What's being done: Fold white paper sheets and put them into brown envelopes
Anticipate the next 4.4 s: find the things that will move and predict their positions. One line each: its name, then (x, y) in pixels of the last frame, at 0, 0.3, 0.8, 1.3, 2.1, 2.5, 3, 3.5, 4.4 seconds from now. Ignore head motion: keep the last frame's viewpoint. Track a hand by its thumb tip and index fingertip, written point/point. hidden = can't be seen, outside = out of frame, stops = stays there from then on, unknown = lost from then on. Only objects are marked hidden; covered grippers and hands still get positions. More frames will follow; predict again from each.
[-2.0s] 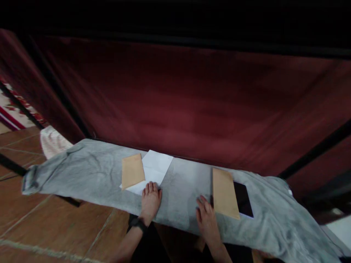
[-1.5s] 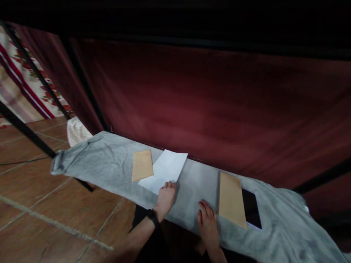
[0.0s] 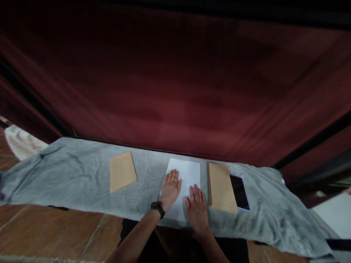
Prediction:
left hand: (180, 183)/(178, 174) (195, 182)/(197, 174) (170, 180)/(169, 171) (179, 201)/(182, 191) (177, 216)/(181, 201) (167, 186)/(168, 182) (166, 183)/(165, 183) (162, 180)/(160, 181) (161, 193)/(158, 197)
right hand: (187, 200)/(190, 188) (188, 200)/(190, 189) (187, 199)/(191, 188) (185, 201)/(185, 190) (189, 208)/(194, 195) (197, 194)/(199, 186) (198, 190)/(199, 186) (195, 184)/(195, 184) (198, 193)/(198, 196)

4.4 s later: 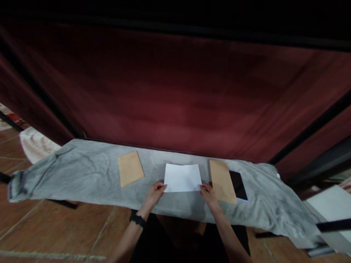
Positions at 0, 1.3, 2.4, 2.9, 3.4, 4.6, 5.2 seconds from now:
white paper sheet: (183, 178) (183, 185) stops
left hand: (168, 185)/(165, 189) (178, 188)/(177, 178) (180, 185)/(180, 176) (181, 185)/(180, 175) (182, 185)/(180, 175) (183, 204)/(187, 191) (183, 208)/(187, 193)
right hand: (200, 184)/(200, 188) (188, 185)/(189, 177) (182, 184)/(182, 176) (190, 188)/(194, 179) (192, 191)/(196, 181) (190, 187)/(193, 178) (187, 207)/(188, 194)

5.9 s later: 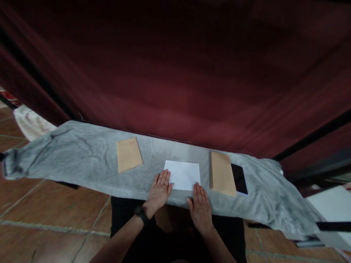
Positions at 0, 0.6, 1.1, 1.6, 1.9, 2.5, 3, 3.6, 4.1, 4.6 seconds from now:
left hand: (172, 185)/(170, 174) (190, 176)/(188, 167) (182, 176)/(184, 166) (179, 175)/(179, 165) (173, 174)/(172, 164) (172, 174)/(170, 164) (172, 174)/(170, 164) (188, 181)/(188, 172) (192, 178)/(194, 169) (192, 186)/(197, 178)
right hand: (188, 200)/(194, 186) (188, 199)/(195, 186) (185, 175)/(185, 168) (185, 173)/(190, 164) (188, 174)/(194, 166) (180, 183)/(184, 173) (190, 188)/(196, 177) (191, 189)/(197, 178) (193, 190)/(197, 178) (194, 191)/(196, 179)

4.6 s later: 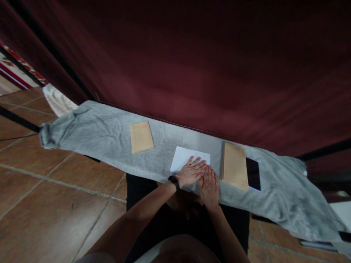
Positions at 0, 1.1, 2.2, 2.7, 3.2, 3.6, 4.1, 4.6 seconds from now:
white paper sheet: (191, 163) (191, 163) (191, 162) (192, 164) (196, 163) (202, 169) (193, 165) (192, 166)
left hand: (201, 174)/(207, 167) (197, 180)/(201, 171) (178, 165)/(178, 155) (181, 161)/(177, 154) (180, 161)/(178, 157) (190, 165)/(190, 163) (179, 165)/(180, 164) (190, 169)/(193, 161)
right hand: (202, 179)/(206, 168) (203, 179)/(206, 168) (195, 162)/(200, 154) (195, 173)/(198, 163) (196, 174)/(192, 171) (207, 181)/(211, 173) (204, 173)/(212, 162) (197, 176)/(198, 166)

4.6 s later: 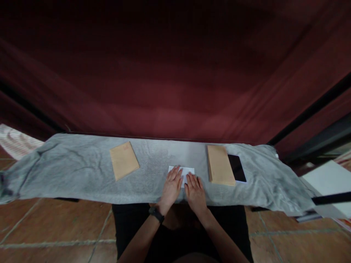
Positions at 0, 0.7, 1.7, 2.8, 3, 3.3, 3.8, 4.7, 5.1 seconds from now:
left hand: (180, 180)/(181, 172) (174, 179)/(171, 169) (183, 181)/(182, 170) (173, 183)/(177, 181) (173, 175)/(176, 175) (171, 169)/(172, 168) (183, 177)/(185, 171) (185, 181)/(188, 171) (177, 180)/(176, 169)
right hand: (188, 185)/(186, 176) (191, 190)/(193, 178) (191, 190)/(193, 178) (195, 186)/(192, 180) (196, 179)/(193, 179) (193, 175)/(191, 175) (194, 175)/(193, 173) (187, 179)/(188, 170) (188, 184)/(190, 172)

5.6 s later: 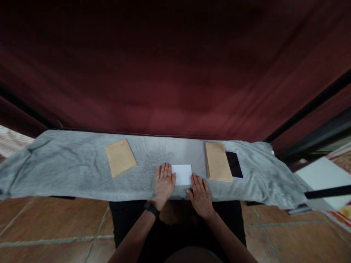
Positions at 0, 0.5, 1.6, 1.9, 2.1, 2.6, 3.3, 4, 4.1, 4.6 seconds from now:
white paper sheet: (179, 175) (177, 175) (179, 173) (178, 173) (177, 174) (178, 178) (184, 167) (178, 174) stops
left hand: (175, 176)/(173, 166) (191, 175)/(193, 166) (172, 176)/(170, 165) (172, 176)/(170, 165) (172, 176)/(170, 166) (171, 171)/(172, 169) (170, 167)/(170, 164) (176, 178)/(177, 169) (181, 184)/(180, 172) (179, 184)/(179, 172)
right hand: (188, 191)/(191, 177) (189, 190)/(190, 178) (185, 180)/(187, 171) (181, 175)/(185, 166) (183, 176)/(187, 166) (187, 186)/(189, 174) (186, 172)/(180, 170) (189, 180)/(188, 172) (182, 179)/(181, 171) (179, 180)/(180, 170)

